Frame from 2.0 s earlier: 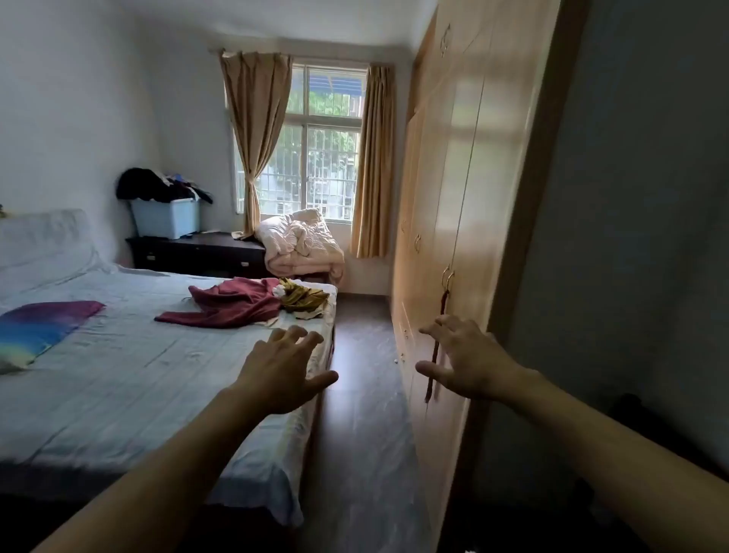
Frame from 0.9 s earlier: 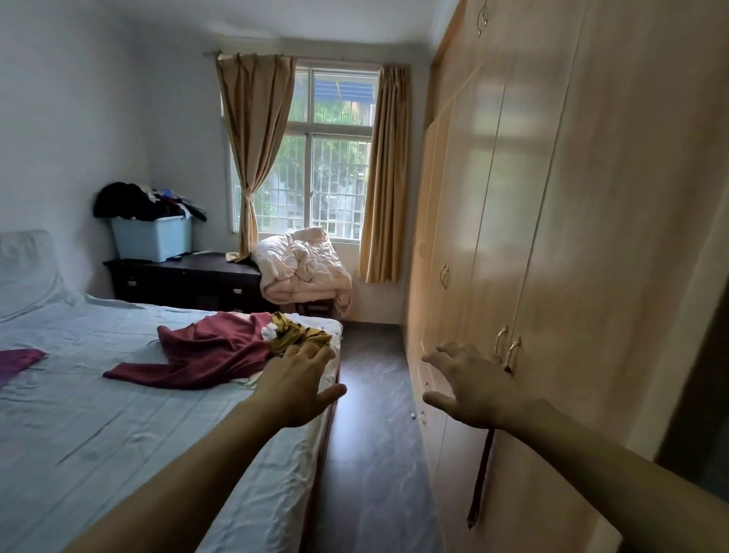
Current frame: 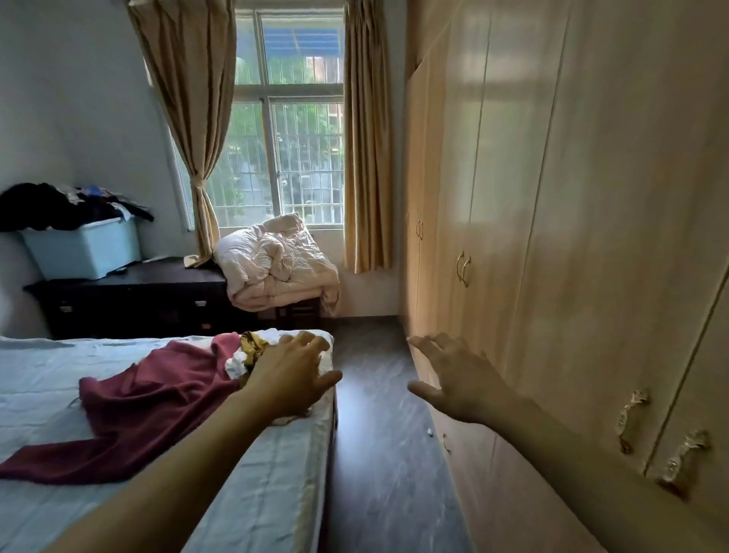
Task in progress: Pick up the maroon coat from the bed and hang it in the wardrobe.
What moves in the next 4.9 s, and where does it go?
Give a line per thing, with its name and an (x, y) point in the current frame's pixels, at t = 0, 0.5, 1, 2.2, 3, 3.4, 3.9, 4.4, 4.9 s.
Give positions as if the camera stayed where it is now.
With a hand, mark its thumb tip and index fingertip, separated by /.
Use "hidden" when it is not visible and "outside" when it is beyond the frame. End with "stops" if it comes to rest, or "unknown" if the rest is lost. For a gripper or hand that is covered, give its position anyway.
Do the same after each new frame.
left hand: (342, 371)/(329, 344) (355, 305)/(349, 289) (346, 265)/(343, 256) (327, 234)/(324, 229) (292, 238)/(285, 237) (270, 246)/(260, 243) (242, 256)/(231, 255) (216, 272)/(205, 272) (216, 280)/(213, 283)
right hand: (406, 379)/(409, 331) (393, 300)/(393, 275) (376, 259)/(377, 244) (341, 228)/(338, 219) (303, 230)/(295, 226) (274, 235)/(262, 232) (242, 244)/(228, 241) (207, 260)/(193, 260) (198, 271)/(186, 272)

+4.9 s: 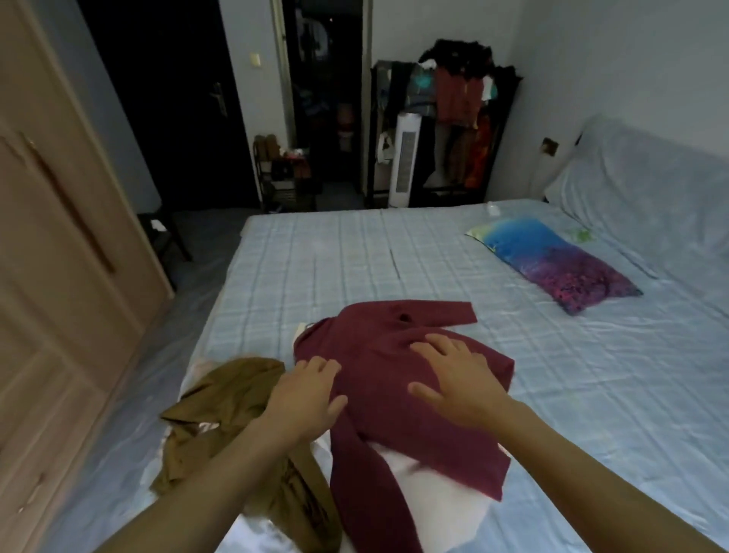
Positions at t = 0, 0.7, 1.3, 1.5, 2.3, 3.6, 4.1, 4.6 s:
maroon coat on a teal hanger: (393, 388) (393, 388) (393, 388) (393, 388) (393, 388) (392, 217) (344, 210) (358, 277)
left hand: (348, 393)/(340, 363) (310, 330)/(299, 316) (309, 339)/(299, 332) (308, 341)/(296, 333) (309, 351)/(303, 334) (336, 161)/(339, 136) (264, 127)/(268, 97) (262, 172)/(264, 135)
right hand: (408, 384)/(411, 341) (350, 315)/(346, 291) (333, 318)/(331, 307) (329, 319)/(326, 310) (342, 323)/(332, 320) (421, 151)/(420, 134) (384, 145)/(391, 101) (403, 152)/(397, 141)

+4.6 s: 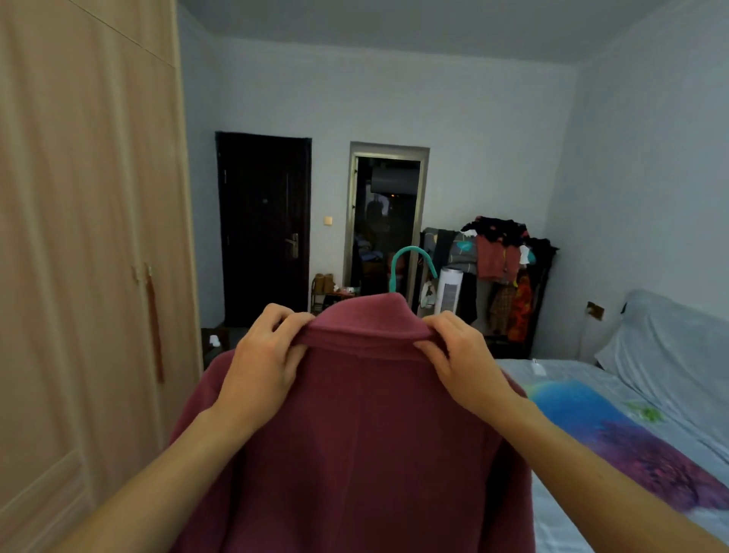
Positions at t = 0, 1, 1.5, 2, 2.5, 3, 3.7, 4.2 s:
maroon coat on a teal hanger: (359, 456) outside outside hidden hidden hidden hidden hidden
left hand: (306, 343)/(313, 319) outside unknown
right hand: (417, 339)/(414, 330) outside/(15, 531) unknown

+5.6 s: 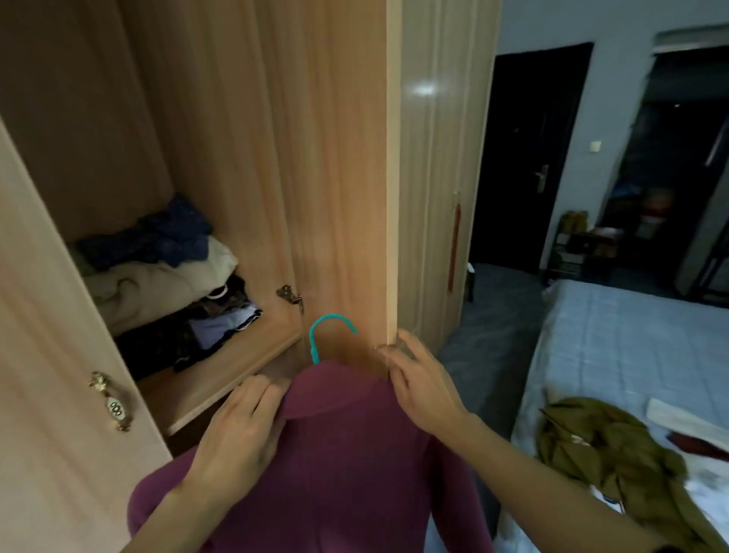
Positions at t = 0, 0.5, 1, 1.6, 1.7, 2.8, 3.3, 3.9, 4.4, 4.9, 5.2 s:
maroon coat on a teal hanger: (319, 485) (404, 425) (401, 422) (394, 424) (393, 423) (222, 420) (268, 419) (258, 552) outside outside outside
light wood wardrobe door: (336, 205) (367, 174) (366, 176) (352, 184) stops
light wood wardrobe door: (51, 376) (51, 376) (51, 376) (51, 376) (51, 376) outside outside outside hidden hidden hidden
left hand: (286, 411)/(288, 391) (369, 377)/(368, 359) (367, 376)/(366, 358) (358, 354)/(352, 339) (356, 351)/(351, 336) (116, 357)/(106, 318) (143, 370)/(126, 349) outside unknown
right hand: (394, 364)/(380, 346) (436, 310)/(450, 274) (431, 306)/(445, 270) (412, 348)/(402, 320) (410, 342)/(400, 317) (249, 337)/(220, 323) (265, 339)/(243, 327) (208, 432)/(185, 422) outside outside outside

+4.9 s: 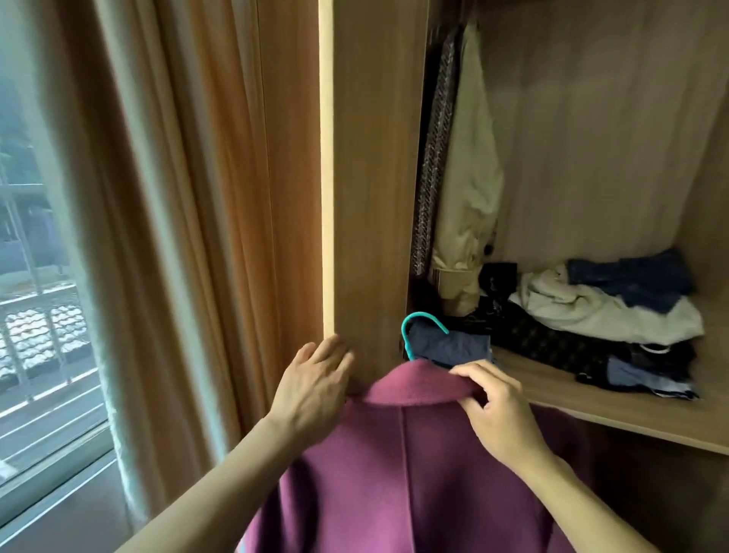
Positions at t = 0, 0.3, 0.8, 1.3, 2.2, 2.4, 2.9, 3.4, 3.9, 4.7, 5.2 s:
maroon coat on a teal hanger: (410, 485) (430, 486) (477, 490) (513, 504) (522, 542) (523, 528) (547, 494) (606, 420) (665, 334) (688, 170) (712, 116)
light wood wardrobe door: (370, 205) (374, 205) (382, 244) (382, 244) (382, 244) (382, 244) (382, 244) (382, 244) (382, 244) hidden hidden
left hand: (343, 388)/(350, 361) (358, 384)/(356, 372) (451, 401)/(440, 406) (512, 386)/(519, 400) (517, 395)/(538, 404) (486, 387)/(504, 375) (525, 361)/(537, 343) (607, 293)/(621, 272) (633, 215)/(671, 187) (652, 94)/(668, 72) (668, 55)/(682, 36)
right hand: (456, 392)/(447, 377) (469, 393)/(459, 377) (515, 371)/(510, 355) (528, 388)/(539, 391) (542, 433)/(541, 418) (570, 429)/(573, 420) (620, 403)/(630, 370) outside outside outside outside

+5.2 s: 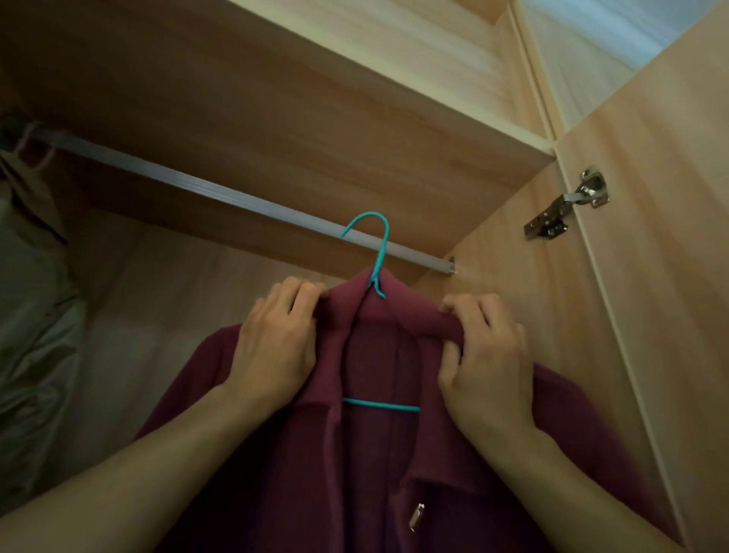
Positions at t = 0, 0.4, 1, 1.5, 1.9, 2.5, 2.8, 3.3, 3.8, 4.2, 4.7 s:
maroon coat on a teal hanger: (376, 468) (365, 388) (368, 379) (432, 430) outside stops
left hand: (308, 322)/(321, 298) (327, 282)/(336, 265) (350, 291)/(354, 278) (429, 340)/(417, 314) (430, 387)/(422, 360) (395, 521)/(403, 493) (351, 527)/(352, 508) outside unknown
right hand: (455, 346)/(443, 308) (438, 288)/(423, 267) (421, 292)/(413, 283) (433, 359)/(435, 315) (440, 385)/(445, 337) (454, 473)/(456, 424) (452, 517)/(455, 464) outside unknown

